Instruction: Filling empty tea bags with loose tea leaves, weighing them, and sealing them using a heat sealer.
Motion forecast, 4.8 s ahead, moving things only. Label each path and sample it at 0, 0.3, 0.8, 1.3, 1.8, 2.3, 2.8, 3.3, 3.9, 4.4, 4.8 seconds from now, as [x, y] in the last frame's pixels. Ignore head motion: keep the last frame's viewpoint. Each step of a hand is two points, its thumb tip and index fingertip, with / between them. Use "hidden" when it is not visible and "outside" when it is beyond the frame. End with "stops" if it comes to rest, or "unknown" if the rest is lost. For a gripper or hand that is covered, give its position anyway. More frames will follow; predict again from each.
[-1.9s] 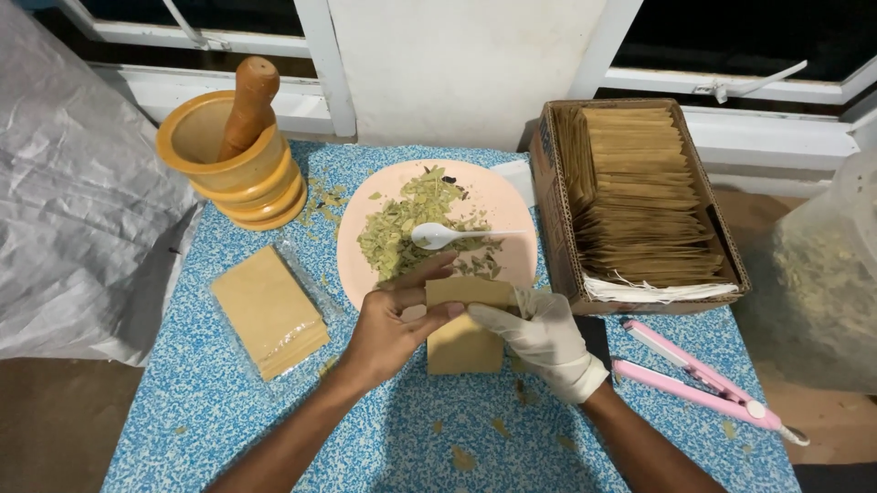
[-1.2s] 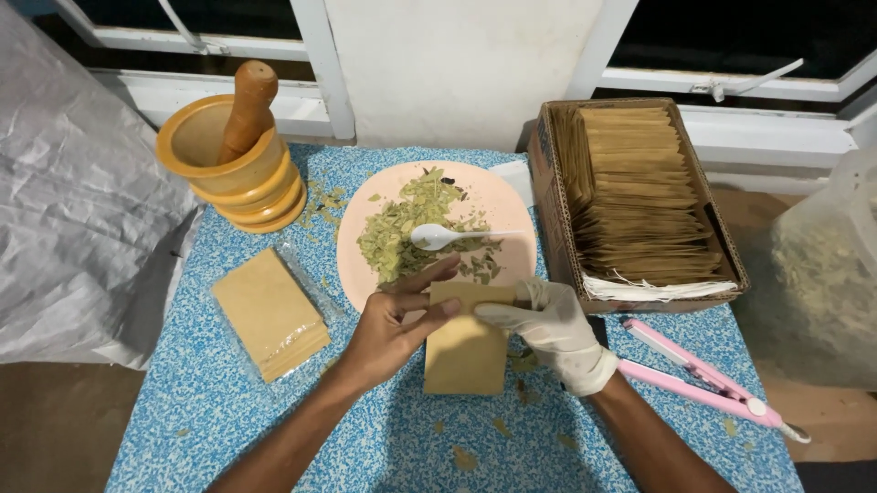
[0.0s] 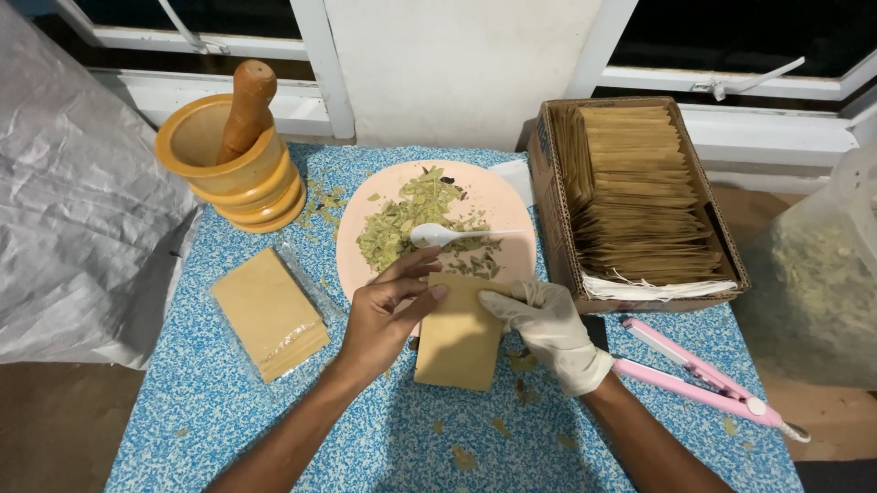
left hand: [443, 291]/[444, 294] [443, 291]/[445, 296] [443, 290]/[445, 299] [444, 292]/[445, 298] [445, 291]/[447, 298] [446, 290]/[447, 295] [446, 290]/[447, 294] [447, 290]/[447, 295] [446, 292]/[447, 293] [455, 302]/[456, 303] [460, 299]/[455, 317]
right hand: [467, 297]/[467, 289] [469, 301]/[469, 287] [473, 298]/[469, 284] [474, 299]/[471, 289] [472, 296]/[471, 286] [477, 298]/[475, 285] [476, 299]/[473, 285] [477, 299]/[473, 288] [476, 299]/[473, 291] [473, 311]/[471, 303] [486, 326]/[472, 322]

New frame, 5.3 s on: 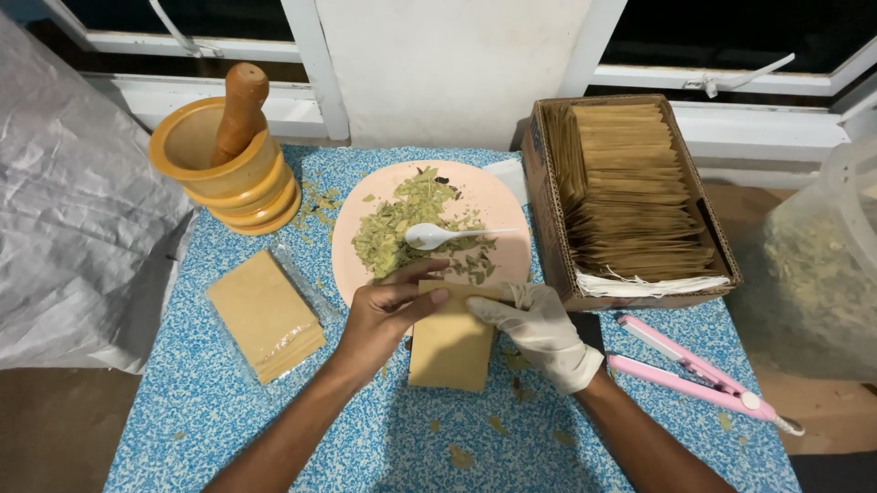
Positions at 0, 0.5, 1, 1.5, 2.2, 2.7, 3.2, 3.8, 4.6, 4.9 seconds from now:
brown paper tea bag: [454, 337] [453, 339] [453, 334] [458, 329] [459, 320] [459, 317] [458, 318] [455, 315] [450, 318] [452, 335]
left hand: [449, 293]/[452, 298] [456, 309]/[454, 296] [444, 292]/[442, 300] [441, 290]/[442, 294] [439, 289]/[442, 289] [436, 287]/[436, 289] [440, 292]/[437, 291] [438, 286]/[437, 290] [436, 287]/[436, 291] [445, 297]/[444, 299]
right hand: [468, 317]/[460, 308] [473, 322]/[457, 308] [477, 311]/[473, 304] [472, 316]/[475, 312] [468, 304]/[473, 302] [464, 304]/[480, 311] [474, 308]/[475, 305] [471, 294]/[477, 299] [489, 313]/[477, 294] [481, 311]/[471, 299]

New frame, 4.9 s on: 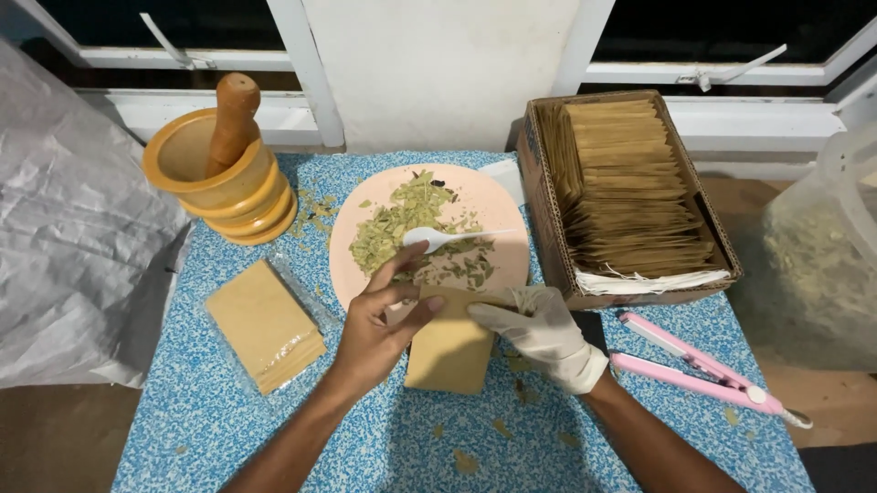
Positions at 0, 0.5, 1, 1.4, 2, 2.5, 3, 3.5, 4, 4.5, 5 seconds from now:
brown paper tea bag: [452, 340] [460, 345] [454, 340] [459, 339] [457, 324] [445, 317] [455, 326] [460, 328] [461, 329] [460, 332] [457, 342]
pink heat sealer: [696, 368] [696, 368] [696, 368] [696, 368] [696, 368] [696, 368] [696, 368] [697, 377] [681, 381] [510, 352] [479, 323]
left hand: [443, 302]/[442, 304] [448, 308]/[446, 310] [441, 298]/[439, 308] [438, 299]/[440, 303] [437, 301]/[438, 301] [424, 295]/[430, 293] [435, 301]/[439, 300] [441, 304]/[448, 292] [444, 306]/[450, 298] [442, 307]/[447, 300] [450, 313]/[453, 303]
right hand: [481, 315]/[471, 303] [473, 320]/[463, 315] [477, 315]/[470, 315] [480, 314]/[475, 315] [475, 310]/[475, 313] [542, 372]/[540, 345] [622, 365]/[634, 333] [671, 398]/[683, 346] [653, 402]/[665, 314] [514, 346]/[530, 258] [480, 339]/[485, 273]

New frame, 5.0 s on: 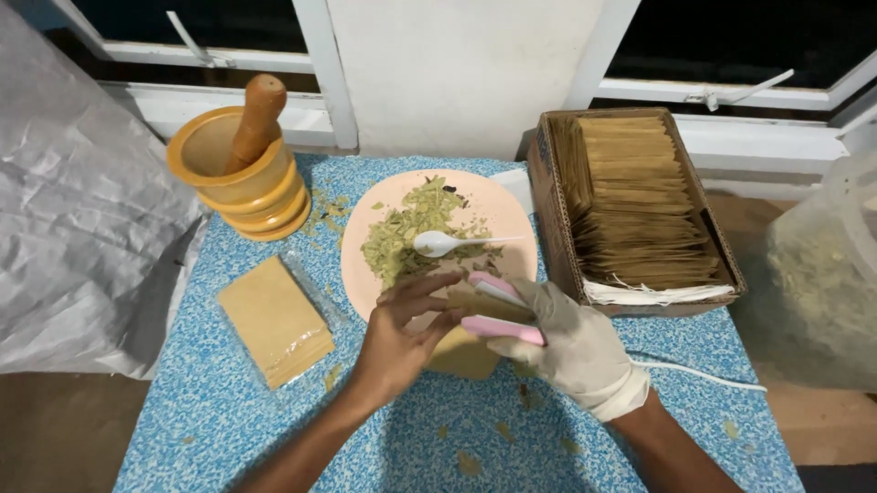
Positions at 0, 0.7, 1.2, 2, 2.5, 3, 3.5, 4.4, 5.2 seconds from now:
brown paper tea bag: [467, 344] [478, 353] [478, 356] [479, 356] [477, 356] [479, 356] [479, 357] [485, 343] [482, 333]
pink heat sealer: [517, 315] [552, 305] [544, 311] [540, 311] [539, 311] [542, 313] [545, 311] [560, 304] [553, 302]
left hand: [462, 316]/[464, 306] [472, 334]/[482, 318] [475, 334]/[485, 325] [476, 333]/[484, 316] [477, 335]/[484, 316] [476, 335]/[484, 318] [479, 335]/[484, 320] [478, 336]/[479, 329] [478, 351]/[480, 330]
right hand: [491, 342]/[496, 278] [495, 345]/[503, 306] [498, 346]/[535, 329] [499, 345]/[535, 332] [498, 347]/[535, 329] [498, 348]/[528, 326] [498, 345]/[530, 332] [503, 335]/[523, 314] [513, 337]/[536, 321]

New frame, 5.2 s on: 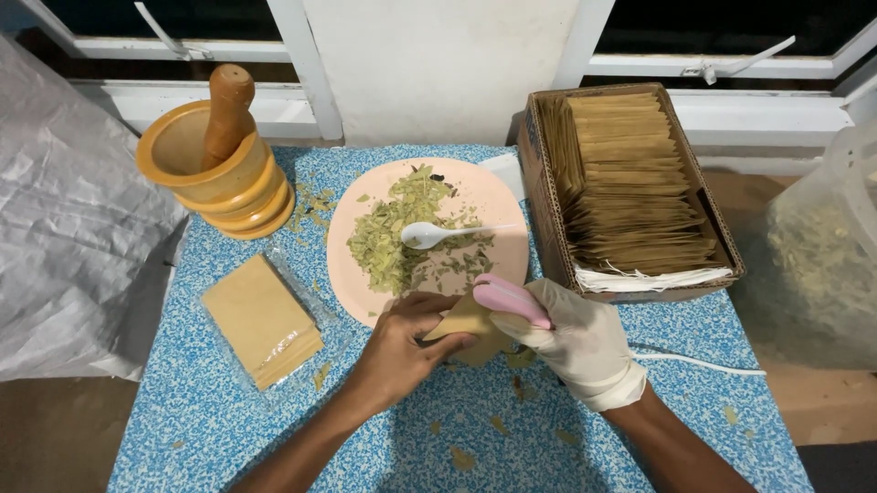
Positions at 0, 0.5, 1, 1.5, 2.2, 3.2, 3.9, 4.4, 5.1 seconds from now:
right hand: [502, 327]/[527, 310] [505, 336]/[523, 319] [494, 327]/[510, 321] [493, 322]/[484, 318] [489, 328]/[524, 316] [493, 337]/[533, 319] [490, 329]/[531, 316] [490, 327]/[522, 315] [484, 327]/[540, 329]

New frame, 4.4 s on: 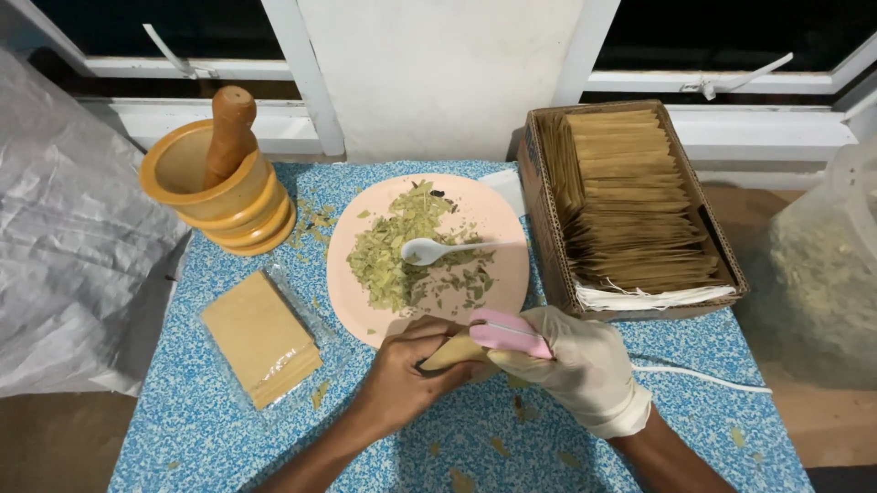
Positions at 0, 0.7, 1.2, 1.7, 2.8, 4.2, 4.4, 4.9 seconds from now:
right hand: [491, 347]/[523, 335] [485, 347]/[541, 350] [489, 347]/[530, 335] [484, 355]/[527, 336] [493, 345]/[513, 333] [486, 341]/[513, 334] [485, 341]/[533, 349] [498, 330]/[488, 318]

